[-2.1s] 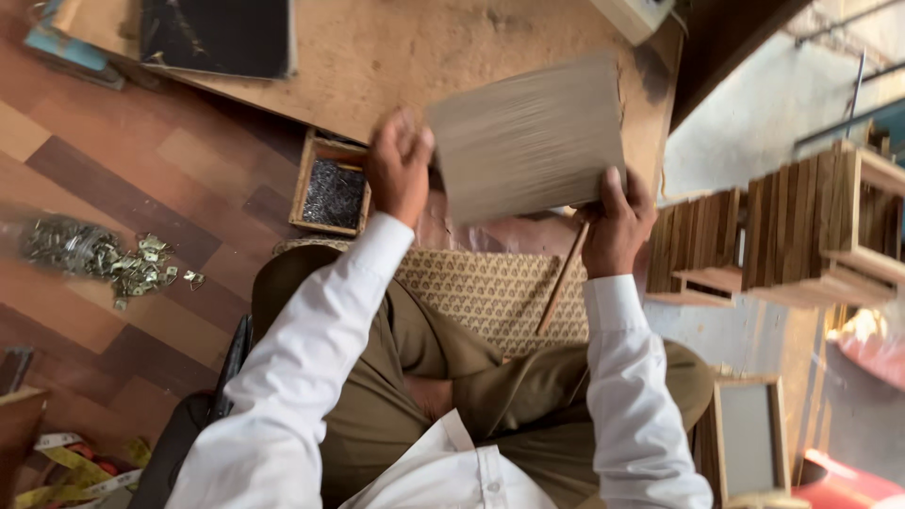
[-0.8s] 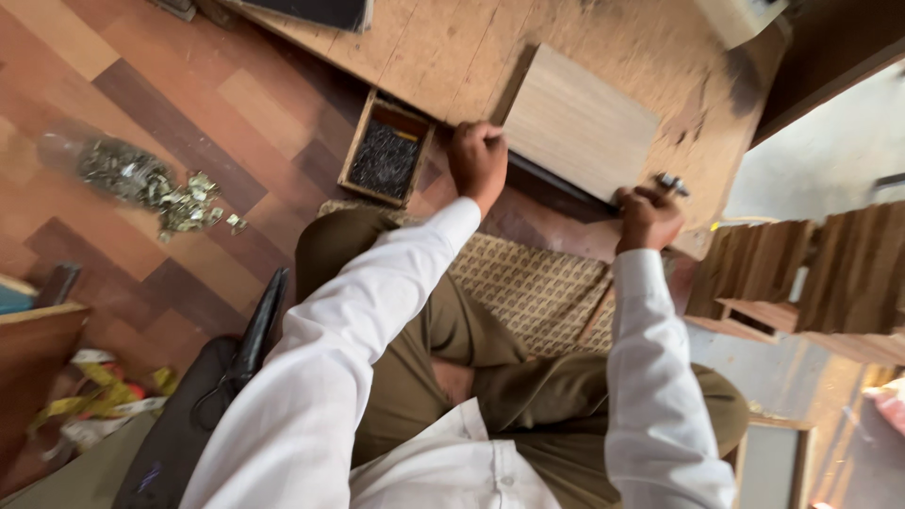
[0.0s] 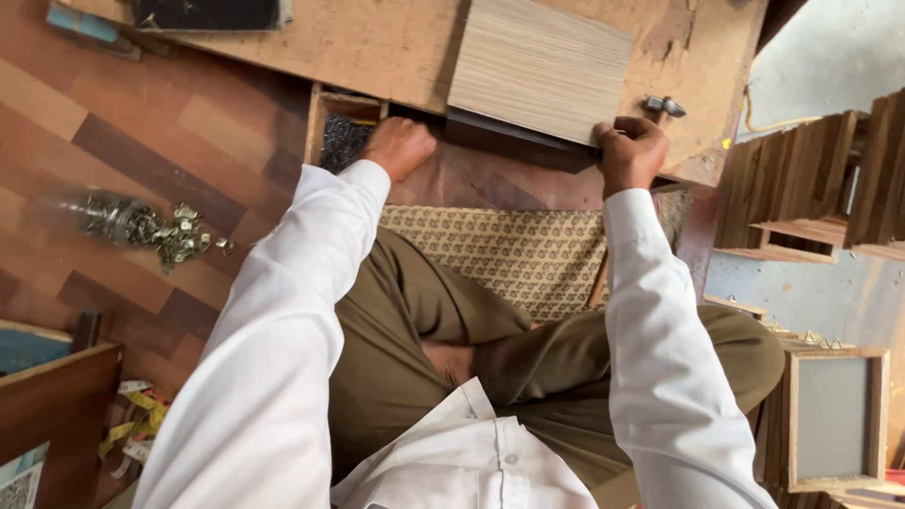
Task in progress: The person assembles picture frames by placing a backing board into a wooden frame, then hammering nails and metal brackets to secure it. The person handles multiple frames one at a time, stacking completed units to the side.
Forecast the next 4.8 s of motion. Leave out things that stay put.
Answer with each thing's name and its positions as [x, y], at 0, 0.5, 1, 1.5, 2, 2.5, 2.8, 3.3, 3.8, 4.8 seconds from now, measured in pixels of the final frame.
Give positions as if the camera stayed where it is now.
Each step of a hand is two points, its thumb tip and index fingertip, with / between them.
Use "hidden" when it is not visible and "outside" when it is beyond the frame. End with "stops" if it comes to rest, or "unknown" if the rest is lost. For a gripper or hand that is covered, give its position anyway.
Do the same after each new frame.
small hammer with wooden handle: [633, 201] [633, 201] [633, 201] [633, 201] [633, 201] [633, 201] [623, 199] [605, 211] [608, 212] [629, 194]
left hand: [419, 144]/[417, 147] [420, 136]/[415, 139] [410, 138]/[410, 143] [426, 164]/[443, 163] [565, 114]/[565, 120] [564, 120]/[567, 122] [568, 125]/[568, 125] [573, 125]/[571, 126] [566, 118]/[571, 120] [561, 106]/[575, 96]
right hand: [601, 125]/[613, 121] [598, 122]/[609, 120] [595, 126]/[609, 125] [594, 126]/[608, 126] [585, 117]/[602, 119] [620, 172]/[640, 165] [593, 234]/[589, 226] [583, 279]/[596, 262] [585, 280]/[597, 265] [594, 277]/[601, 265]

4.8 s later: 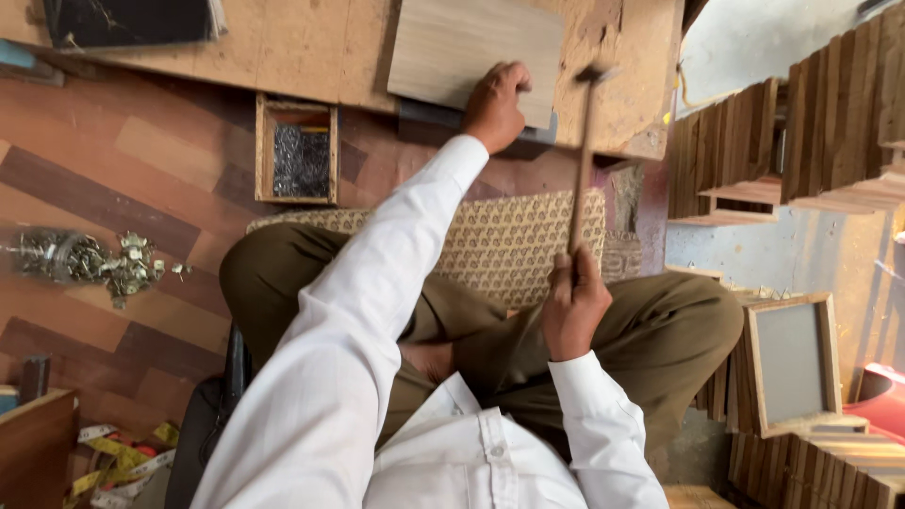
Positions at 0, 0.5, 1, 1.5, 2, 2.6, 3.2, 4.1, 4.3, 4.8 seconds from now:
small hammer with wooden handle: [581, 173] [555, 197] [515, 190] [510, 186] [505, 186] [504, 185] [504, 186] [479, 177] [499, 152] [479, 170]
left hand: [508, 96]/[521, 86] [424, 101]/[415, 71] [398, 104]/[394, 86] [303, 168]/[311, 164] [310, 116]/[314, 117] [424, 97]/[426, 94] [429, 104]/[428, 102] [434, 106]/[431, 103] [430, 111]/[434, 82] [429, 112]/[422, 61]
right hand: [559, 257]/[564, 245] [540, 251]/[540, 259] [514, 245]/[522, 231] [511, 243]/[517, 229] [507, 243]/[517, 228] [508, 246]/[517, 232] [508, 248]/[517, 235] [501, 238]/[508, 221] [509, 238]/[518, 215] [511, 233]/[520, 214]

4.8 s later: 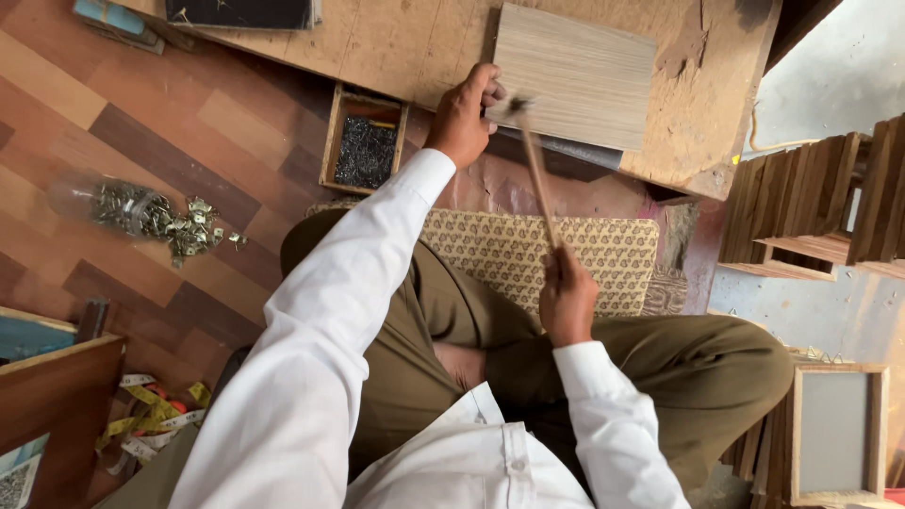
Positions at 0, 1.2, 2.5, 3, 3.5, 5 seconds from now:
wooden picture frame with wood-grain backing board: [571, 78] [571, 78] [540, 54] [544, 53] [544, 53] [541, 60]
small hammer with wooden handle: [540, 189] [636, 212] stops
left hand: [494, 124]/[497, 74] [402, 114]/[401, 104] [557, 107]/[559, 117] [263, 198]/[259, 191] [238, 234]/[241, 210] [505, 124]/[502, 136]
right hand: [560, 255]/[572, 237] [617, 249]/[602, 245] [561, 238]/[559, 232] [552, 235]/[553, 236] [555, 238]/[554, 237] [560, 186]/[557, 186]

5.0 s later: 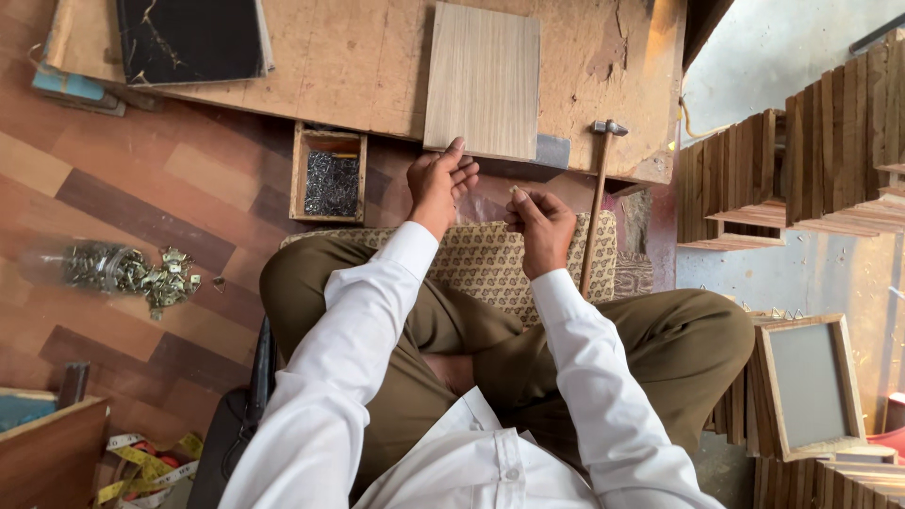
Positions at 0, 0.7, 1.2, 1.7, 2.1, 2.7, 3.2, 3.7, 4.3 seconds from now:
wooden picture frame with wood-grain backing board: [484, 81] [484, 98] stops
small metal hanger bracket: [513, 191] [494, 170] [494, 172] [495, 172] [496, 172] [496, 171] [496, 170] [497, 172] [501, 151]
left hand: [459, 142]/[459, 154] [482, 175]/[480, 171] [485, 176]/[481, 171] [485, 178]/[483, 172] [484, 182]/[484, 177] [485, 181]/[490, 177] [479, 182]/[492, 179] stops
right hand: [519, 193]/[517, 193] [500, 179]/[496, 182] [503, 182]/[497, 182] [505, 181]/[501, 182] [502, 178]/[496, 184] [502, 181]/[495, 178] [497, 181]/[490, 180] [495, 180]/[490, 182] [519, 199]/[525, 189]

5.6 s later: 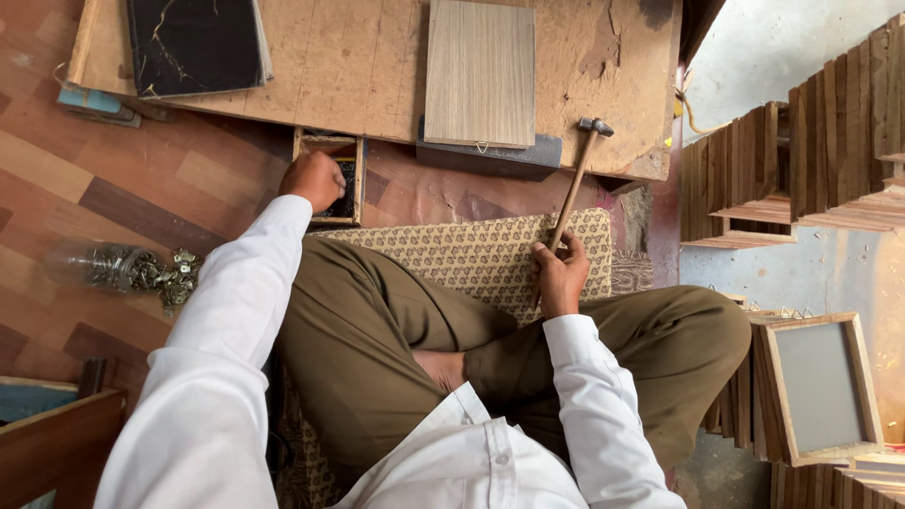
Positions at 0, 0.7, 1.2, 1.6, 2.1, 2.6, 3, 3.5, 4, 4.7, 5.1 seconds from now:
wooden picture frame with wood-grain backing board: [481, 73] [481, 73] [481, 73] [481, 73] [481, 73] [481, 73] [481, 73] [481, 73] [484, 65] [543, 115] [480, 72]
small hammer with wooden handle: [566, 209] [565, 213] [564, 209] [529, 204] [524, 193] [536, 187] [511, 199] [514, 201] [582, 216] [542, 260] [542, 260]
left hand: [341, 190]/[342, 187] [469, 125]/[476, 122] [475, 135]/[476, 135] [481, 140]/[482, 139] [482, 138]/[482, 140] [462, 126]/[472, 124] [463, 132]/[472, 122] [463, 134]/[472, 118] [483, 118]/[487, 123] [403, 104]/[404, 108] [342, 195]/[351, 193]
right hand: [537, 244]/[550, 230] [540, 239]/[549, 232] [562, 234]/[541, 238] [537, 257]/[537, 257] [537, 256]/[547, 243] [540, 253]/[546, 238] [536, 256]/[539, 245] [541, 246]/[544, 247] [576, 242]/[583, 237] [609, 197]/[592, 207] [526, 139]/[522, 114]

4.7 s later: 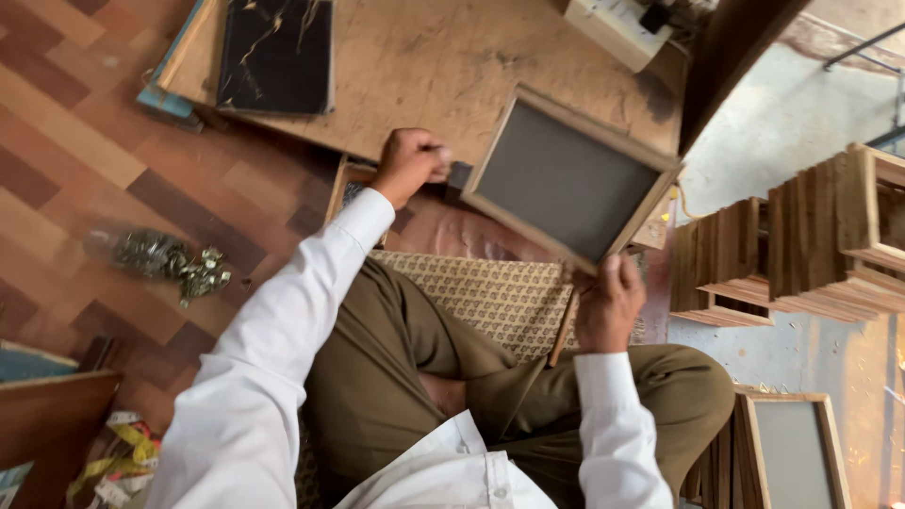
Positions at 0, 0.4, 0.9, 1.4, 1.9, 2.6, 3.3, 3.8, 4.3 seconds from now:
wooden picture frame with wood-grain backing board: [568, 178] [513, 137] stops
small hammer with wooden handle: [568, 314] [568, 314] [581, 263] [591, 272] [595, 266] [583, 258] [545, 237] [547, 236] [545, 222]
left hand: [442, 153]/[442, 157] [366, 225]/[374, 224] [360, 218]/[368, 220] [462, 193]/[465, 195] [500, 187]/[503, 186] [502, 186]/[504, 187] [507, 192]/[506, 193] [501, 193]/[506, 193] [500, 195]/[510, 194]
right hand: [616, 256]/[600, 263] [543, 199]/[543, 178] [572, 290]/[591, 282] [552, 303]/[562, 290] [552, 301]/[555, 294] [561, 301]/[547, 298] [544, 301]/[552, 291] [545, 303]/[554, 293] [555, 299]/[565, 289]

